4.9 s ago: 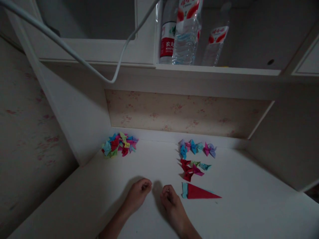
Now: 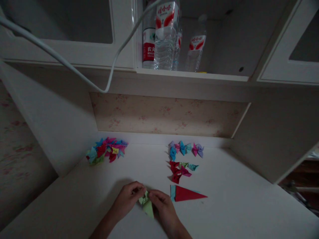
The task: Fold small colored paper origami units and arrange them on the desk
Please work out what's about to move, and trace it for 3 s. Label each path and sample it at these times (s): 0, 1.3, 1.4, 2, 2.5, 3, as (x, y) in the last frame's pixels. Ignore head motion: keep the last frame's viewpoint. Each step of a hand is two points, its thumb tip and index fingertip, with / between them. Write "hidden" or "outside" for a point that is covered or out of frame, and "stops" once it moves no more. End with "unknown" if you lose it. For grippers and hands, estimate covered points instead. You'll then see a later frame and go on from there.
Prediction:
light green origami piece: (147, 203) (149, 192) (149, 192) (148, 193) stops
right hand: (150, 194)/(145, 198) (154, 187)/(151, 188) (154, 187)/(151, 188) (154, 188)/(150, 188) (150, 193)/(149, 189) (150, 194)/(148, 192)

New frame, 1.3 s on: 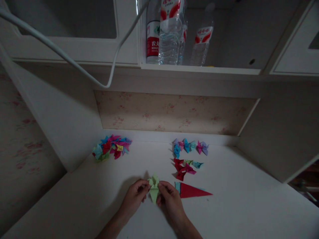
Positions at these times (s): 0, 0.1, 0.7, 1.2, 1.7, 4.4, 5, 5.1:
light green origami piece: (154, 189) (154, 189) (154, 190) (155, 192) (155, 191) (183, 154) stops
left hand: (151, 185)/(152, 187) (151, 184)/(152, 186) (152, 186)/(151, 190) (153, 188)/(153, 192) (153, 189)/(154, 191) (182, 147)/(184, 146) (152, 188)/(152, 188) (147, 191)/(147, 191)
right hand: (159, 183)/(156, 185) (160, 183)/(156, 185) (159, 184)/(155, 185) (155, 190)/(154, 186) (155, 190)/(153, 188) (150, 194)/(149, 193) (153, 197)/(150, 197) (152, 199)/(149, 196)

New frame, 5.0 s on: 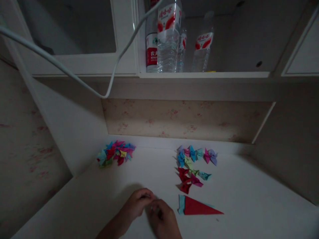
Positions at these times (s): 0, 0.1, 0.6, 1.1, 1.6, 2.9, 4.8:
left hand: (152, 202)/(153, 201) (147, 204)/(147, 204) (145, 215)/(148, 218) (145, 215)/(149, 216) (144, 211)/(147, 209) (139, 202)/(140, 199) unknown
right hand: (153, 212)/(150, 211) (153, 213)/(149, 210) (154, 217)/(149, 213) (153, 219)/(148, 216) (151, 218)/(146, 218) (148, 215)/(146, 220) (119, 168)/(118, 167)

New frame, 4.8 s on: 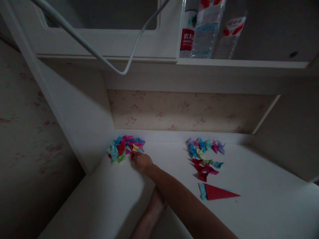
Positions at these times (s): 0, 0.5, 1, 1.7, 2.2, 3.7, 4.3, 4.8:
red origami boat: (134, 156) (161, 164) (175, 184) (173, 180) (174, 180) (174, 179) (212, 169) (232, 166)
right hand: (136, 162)/(133, 161) (167, 165)/(163, 165) (181, 184)/(179, 180) (179, 181)/(175, 185) (180, 180)/(176, 183) (182, 180)/(178, 184) (218, 172)/(215, 174) (240, 166)/(237, 167)

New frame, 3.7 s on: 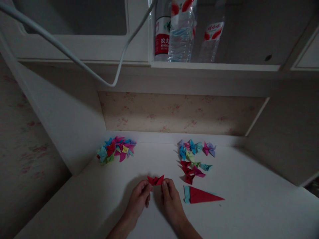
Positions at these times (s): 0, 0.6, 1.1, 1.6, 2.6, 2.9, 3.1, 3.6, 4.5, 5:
red origami boat: (156, 181) (193, 171) (220, 169) stops
yellow origami boat: (125, 149) (125, 149) (125, 149) (125, 149) (125, 149) (126, 150) (143, 162) (162, 198) (163, 186) (162, 185)
left hand: (153, 183)/(152, 189) (154, 185)/(153, 185) (153, 186)/(152, 186) (153, 185)/(152, 186) (127, 151)/(126, 150) (127, 151)/(127, 151) (140, 165)/(142, 164) (156, 196)/(157, 203) (157, 187)/(156, 184) (157, 187)/(158, 186)
right hand: (164, 182)/(160, 186) (200, 174)/(198, 176) (227, 168)/(225, 170) (223, 167)/(222, 168) unknown

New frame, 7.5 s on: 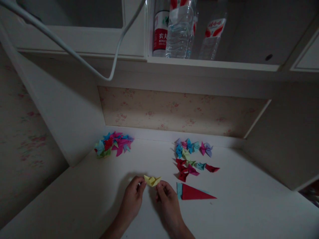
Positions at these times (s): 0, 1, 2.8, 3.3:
yellow origami boat: (152, 181) (154, 181) (229, 169) (227, 172)
left hand: (145, 180)/(147, 184) (147, 181)/(148, 184) (223, 166)/(225, 165) (223, 169)/(223, 169)

